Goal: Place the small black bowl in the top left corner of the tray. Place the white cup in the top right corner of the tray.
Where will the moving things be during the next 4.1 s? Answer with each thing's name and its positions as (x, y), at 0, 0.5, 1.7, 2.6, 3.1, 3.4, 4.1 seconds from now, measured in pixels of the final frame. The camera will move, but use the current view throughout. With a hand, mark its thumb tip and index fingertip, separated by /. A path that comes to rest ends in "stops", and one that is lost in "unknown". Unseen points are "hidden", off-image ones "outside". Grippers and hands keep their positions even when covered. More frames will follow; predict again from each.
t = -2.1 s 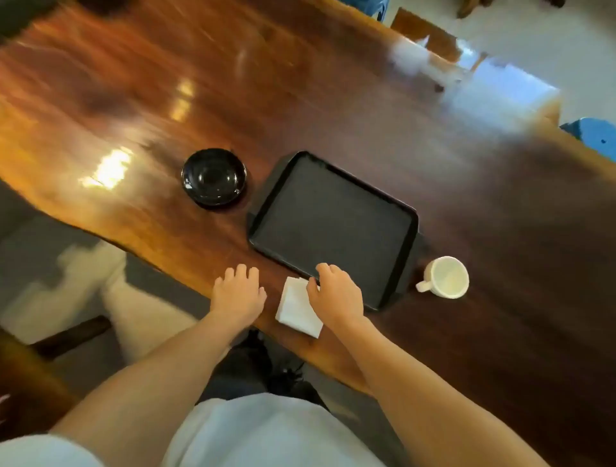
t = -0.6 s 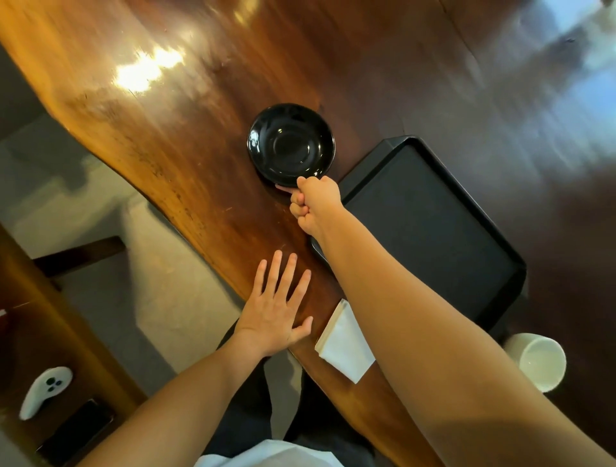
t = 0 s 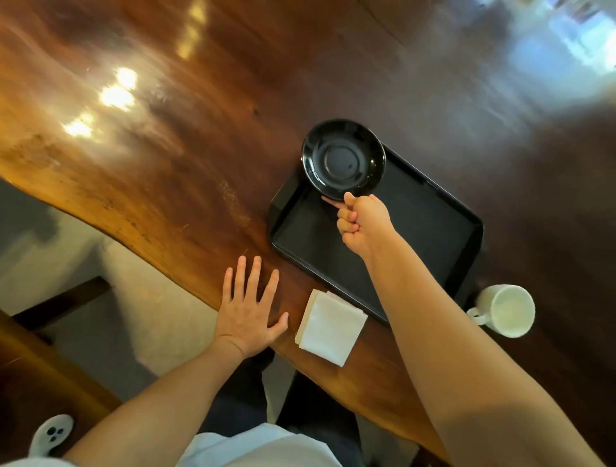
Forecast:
small black bowl: (343, 160) (363, 175) stops
white cup: (506, 310) (506, 310) (506, 310) (510, 312) (513, 310) (524, 278) (448, 222)
left hand: (287, 315)/(272, 273) (286, 313)/(272, 273) (277, 315)/(278, 282) (295, 318)/(297, 286) (294, 318)/(295, 286) (300, 316)/(302, 283) (293, 317)/(294, 287)
right hand: (346, 205)/(343, 195) (361, 217)/(357, 210) (429, 307)/(424, 302) (478, 311)/(468, 314) (488, 313)/(477, 310) (498, 292)/(487, 290) (434, 245)/(423, 248)

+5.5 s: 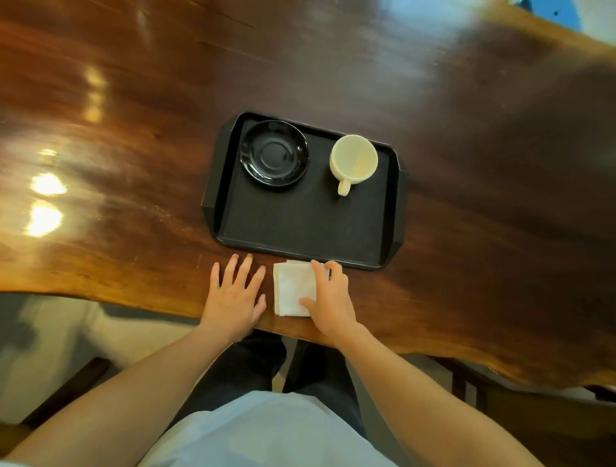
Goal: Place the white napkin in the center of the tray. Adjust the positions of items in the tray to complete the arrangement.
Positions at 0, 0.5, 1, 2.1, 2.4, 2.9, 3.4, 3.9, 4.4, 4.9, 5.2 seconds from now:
white cup: (353, 160) (353, 160) (353, 160) (354, 158) (369, 157) (382, 151) stops
folded white napkin: (298, 288) (298, 297) (298, 227) (307, 227) stops
left hand: (267, 296)/(260, 269) (264, 297)/(259, 267) (264, 298)/(259, 268) (281, 292)/(259, 259) stops
right hand: (299, 295)/(313, 262) (302, 298)/(323, 281) (309, 228)/(306, 213) (340, 189)/(342, 191) (357, 187)/(357, 190) (372, 179)/(373, 182) (376, 182)/(386, 186) (343, 192)/(337, 192) (294, 182)/(297, 183) (289, 179)/(295, 176) (288, 173)/(290, 176)

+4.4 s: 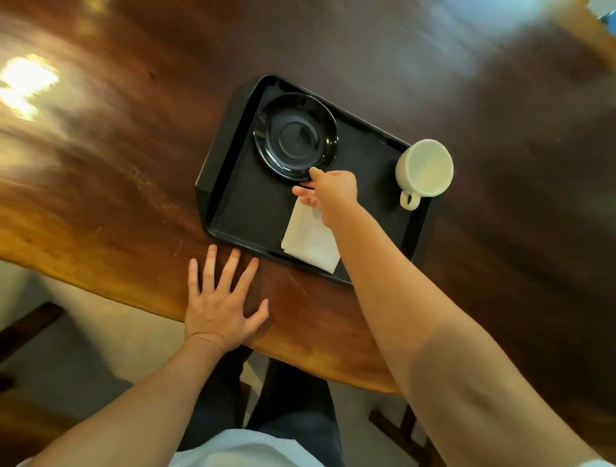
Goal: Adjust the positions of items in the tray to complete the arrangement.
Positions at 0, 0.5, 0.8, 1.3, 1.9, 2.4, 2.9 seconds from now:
small black bowl: (295, 137) (288, 124) stops
folded white napkin: (314, 236) (314, 236) (314, 236) (313, 232) (339, 207) (340, 223) (349, 236)
left hand: (267, 301)/(252, 260) (266, 300)/(251, 258) (265, 301)/(250, 259) (265, 300)/(250, 259) (264, 300)/(249, 259) (264, 298)/(248, 258) (273, 288)/(255, 265)
right hand: (312, 176)/(314, 177) (306, 171)/(312, 167) (308, 164)/(308, 168) (335, 227)/(335, 209) (363, 221)/(368, 214) (365, 235)/(371, 226) (381, 270)/(382, 270)

